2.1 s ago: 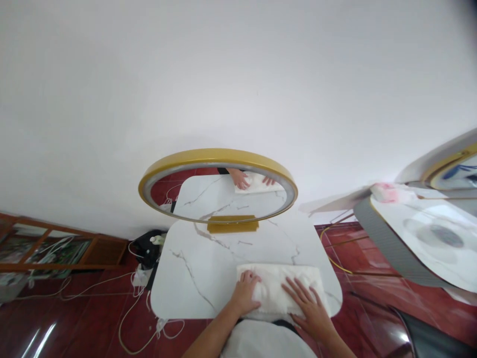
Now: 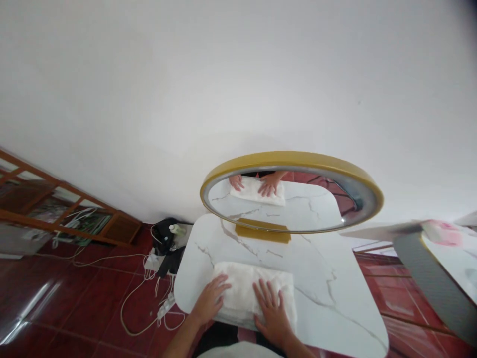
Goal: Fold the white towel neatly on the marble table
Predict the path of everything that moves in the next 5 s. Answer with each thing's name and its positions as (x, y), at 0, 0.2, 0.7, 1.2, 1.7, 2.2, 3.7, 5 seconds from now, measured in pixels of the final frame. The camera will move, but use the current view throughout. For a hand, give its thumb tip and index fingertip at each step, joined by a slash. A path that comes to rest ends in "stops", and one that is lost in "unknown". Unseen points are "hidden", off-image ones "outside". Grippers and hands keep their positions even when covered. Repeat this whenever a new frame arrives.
white towel: (252, 294) (226, 292) (216, 261) (216, 236) (219, 275) (266, 277) (297, 252) (237, 246)
left hand: (220, 299)/(232, 286) (195, 296)/(206, 286) (194, 270)/(203, 257) (204, 242)/(211, 230) (195, 288)/(204, 272) (237, 290)/(247, 273) (246, 251)/(251, 233) (230, 243)/(235, 232)
right hand: (256, 315)/(256, 287) (232, 317)/(229, 287) (219, 274)/(217, 256) (218, 242)/(222, 228) (229, 300)/(224, 274) (275, 294)/(275, 273) (295, 252)/(290, 234) (238, 246)/(241, 231)

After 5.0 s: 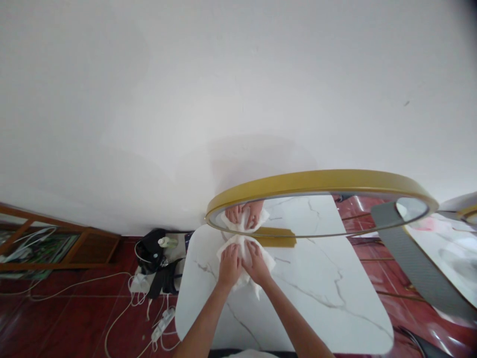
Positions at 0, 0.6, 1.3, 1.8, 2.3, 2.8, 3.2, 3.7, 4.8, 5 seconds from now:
white towel: (244, 260) (242, 260) (244, 261) (254, 294) (262, 300) (253, 302) (282, 302) (331, 316) (227, 315) (223, 304)
left hand: (237, 258)/(240, 245) (241, 249)/(251, 237) (243, 252)/(255, 237) (255, 286)/(253, 266) (242, 306)/(245, 285) (219, 316)/(221, 295) (248, 320)/(250, 298) (310, 348)/(325, 330) (196, 348)/(211, 331) (195, 333)/(210, 314)
right hand: (245, 259)/(247, 242) (274, 260)/(272, 244) (274, 262)/(270, 245) (269, 280)/(264, 262) (299, 317)/(286, 298) (276, 324)/(265, 302) (307, 323)/(296, 304) (343, 332)/(342, 304) (235, 340)/(235, 298) (230, 327)/(232, 290)

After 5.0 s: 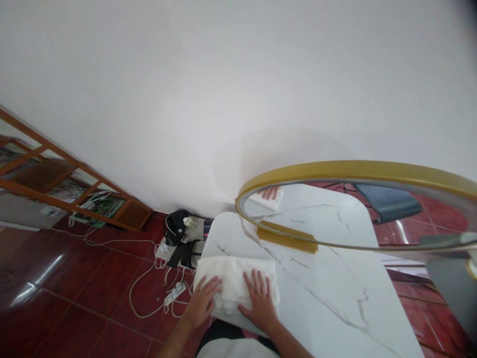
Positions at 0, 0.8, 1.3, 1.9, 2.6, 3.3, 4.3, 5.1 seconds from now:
white towel: (236, 284) (234, 233) (237, 271) (325, 325) (365, 302) (361, 268) (312, 296) (261, 282)
left hand: (209, 299)/(223, 289) (226, 238)/(231, 228) (219, 287)/(230, 273) (300, 336)/(316, 331) (345, 309)/(356, 303) (339, 274)/(349, 262) (282, 311)/(299, 301) (244, 275)/(248, 259)
right hand: (240, 305)/(246, 275) (236, 241)/(243, 226) (245, 293)/(247, 273) outside/(342, 337) (372, 326)/(376, 304) (364, 278)/(370, 263) (316, 317)/(324, 297) (260, 290)/(261, 266)

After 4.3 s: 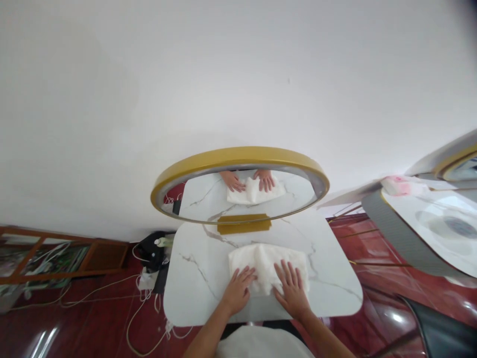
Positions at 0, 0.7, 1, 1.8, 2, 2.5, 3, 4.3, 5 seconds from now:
white towel: (268, 270) (224, 276) (226, 278) (258, 285) (259, 286) (258, 285) (257, 286) (257, 289) (250, 261)
left hand: (244, 294)/(258, 278) (208, 276)/(209, 260) (204, 279)/(204, 264) (218, 270)/(224, 269) (219, 269)/(223, 268) (224, 272)/(226, 262) (240, 300)/(235, 270) (236, 311)/(232, 277) (231, 272)/(231, 251)
right hand: (275, 286)/(277, 266) (225, 283)/(221, 261) (236, 285)/(234, 262) (270, 291)/(266, 269) (270, 292)/(267, 269) (260, 291)/(259, 264) (257, 299)/(255, 268) (256, 303)/(254, 274) (250, 269)/(246, 250)

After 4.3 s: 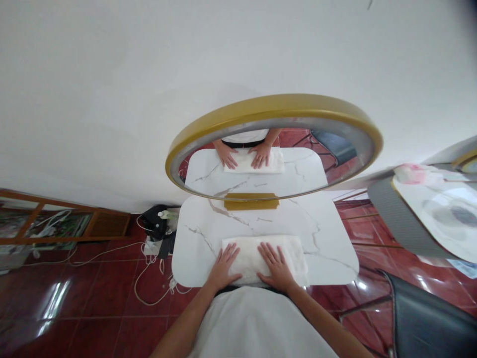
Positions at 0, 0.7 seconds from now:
white towel: (262, 260) (256, 235)
left hand: (242, 277)/(239, 249) (237, 244)/(237, 226)
right hand: (260, 271)/(260, 247) (255, 242)/(254, 226)

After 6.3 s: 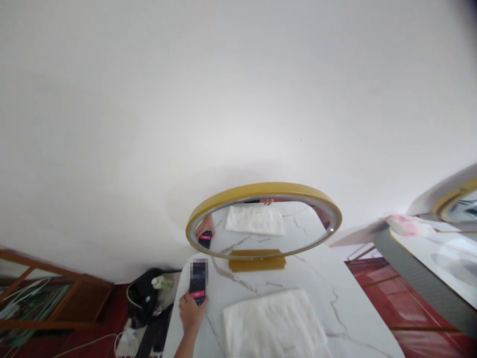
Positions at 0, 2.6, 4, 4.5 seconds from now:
left hand: (203, 296)/(189, 291) (276, 350)/(283, 328) unknown

